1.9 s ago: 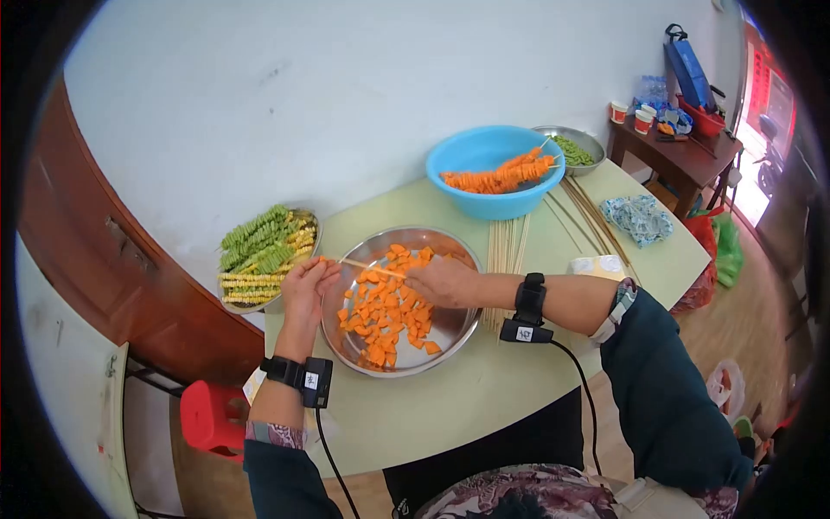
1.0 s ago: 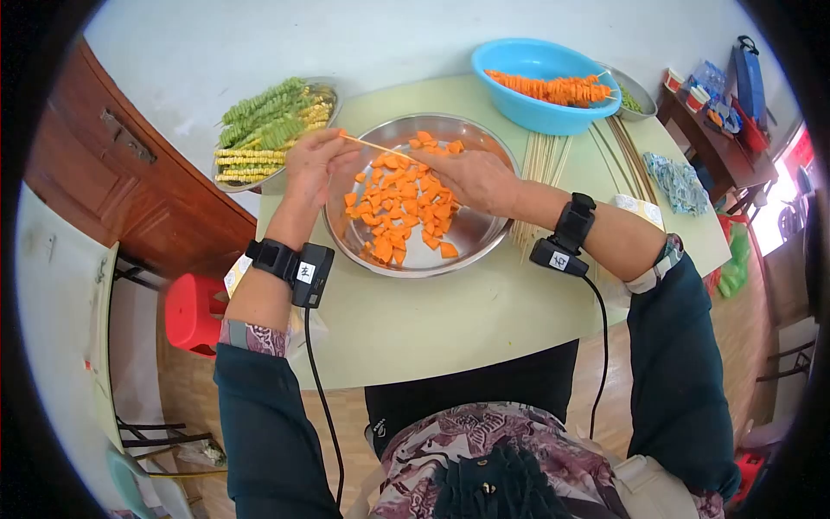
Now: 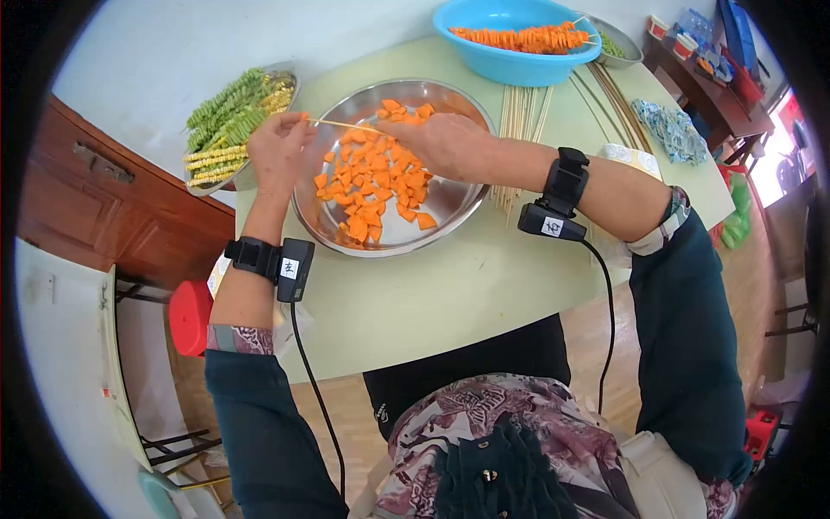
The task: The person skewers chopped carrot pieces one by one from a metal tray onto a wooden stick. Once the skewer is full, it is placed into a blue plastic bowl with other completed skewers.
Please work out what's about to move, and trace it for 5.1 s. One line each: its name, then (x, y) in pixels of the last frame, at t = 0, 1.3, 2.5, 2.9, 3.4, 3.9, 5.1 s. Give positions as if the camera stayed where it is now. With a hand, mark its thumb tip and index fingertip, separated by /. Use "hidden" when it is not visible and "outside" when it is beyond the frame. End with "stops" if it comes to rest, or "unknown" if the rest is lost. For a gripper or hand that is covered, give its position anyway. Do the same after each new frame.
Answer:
wooden skewer: (373, 130) (385, 140) (382, 143) (379, 138) (367, 136) (344, 128) (366, 124)
orange carrot piece: (305, 118) (321, 125) (324, 123) (374, 133) (368, 134) hidden hidden
left hand: (303, 122)/(303, 118) (311, 126)/(313, 121) (319, 127)/(317, 117) (365, 145)/(372, 129) (362, 140)/(367, 127) (330, 126)/(332, 113) (361, 143)/(364, 125)
right hand: (430, 153)/(387, 125) (408, 154)/(381, 138) (393, 154)/(374, 142) (396, 150)/(397, 151) (391, 166)/(381, 136) (391, 168)/(379, 126) (385, 172)/(383, 126)

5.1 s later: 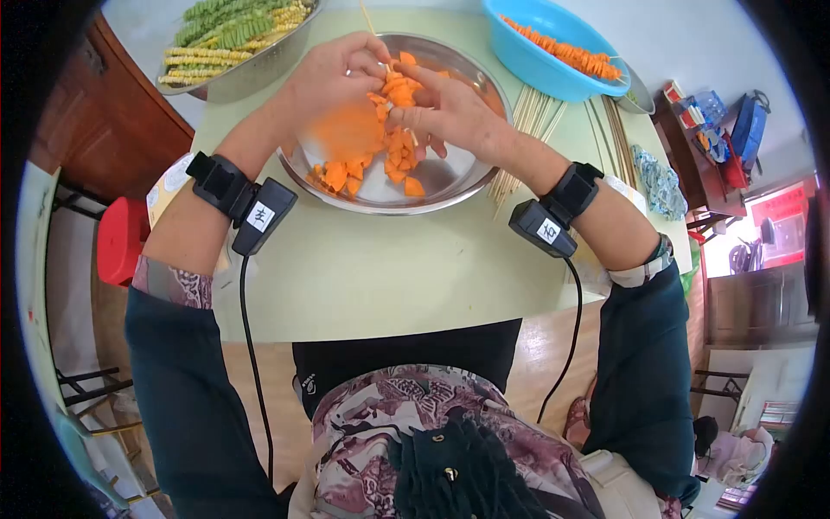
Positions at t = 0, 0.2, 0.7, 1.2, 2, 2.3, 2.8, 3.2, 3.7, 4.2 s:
wooden skewer: (393, 65) (394, 73) (421, 69) (416, 76) (399, 90) (397, 93) (395, 92) (396, 92) (392, 77) (396, 78)
left hand: (378, 82)/(388, 66) (382, 88)/(383, 77) (352, 141)/(355, 128) (352, 115)/(349, 108) (310, 41)/(311, 32) (310, 41)/(313, 33) (309, 39)/(313, 32) (319, 39)/(321, 30) (312, 27)/(312, 22) (307, 30)/(311, 26)
right hand: (398, 121)/(405, 74) (409, 106)/(402, 81) (412, 88)/(418, 78) (418, 92)/(405, 66) (417, 111)/(396, 85) (416, 111)/(397, 86) (410, 110)/(389, 86) (408, 113)/(390, 84) (414, 111)/(397, 77) (415, 118)/(401, 83)

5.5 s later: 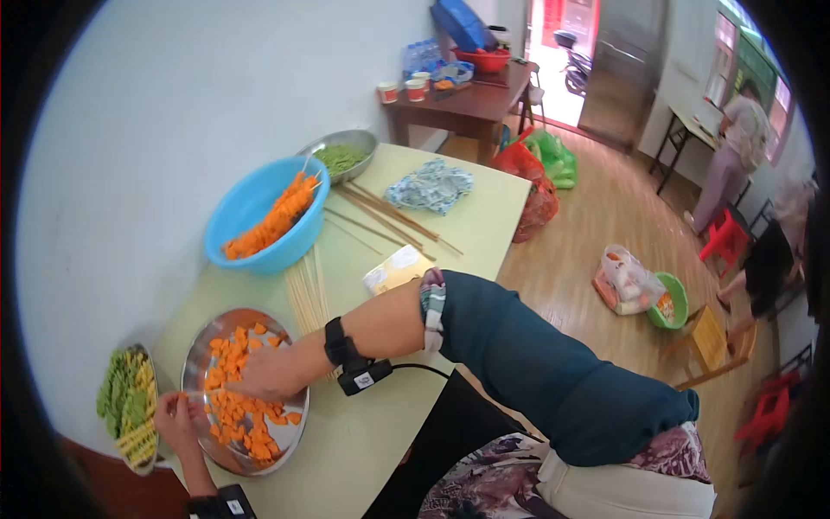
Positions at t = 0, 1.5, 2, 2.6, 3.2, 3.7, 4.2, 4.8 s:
wooden skewer: (223, 391) (222, 393) (223, 367) (227, 382) (223, 390) (225, 387) stops
left hand: (179, 397)/(180, 396) (234, 409)/(235, 397) (219, 401)/(215, 387) (234, 413)/(224, 407) (180, 394)/(179, 386) (170, 392)/(168, 386) (174, 397)/(172, 390) (181, 397)/(182, 392)
right hand: (266, 396)/(233, 383) (244, 399)/(230, 387) (231, 375)/(232, 372) (238, 389)/(240, 381) (242, 395)/(235, 386) stops

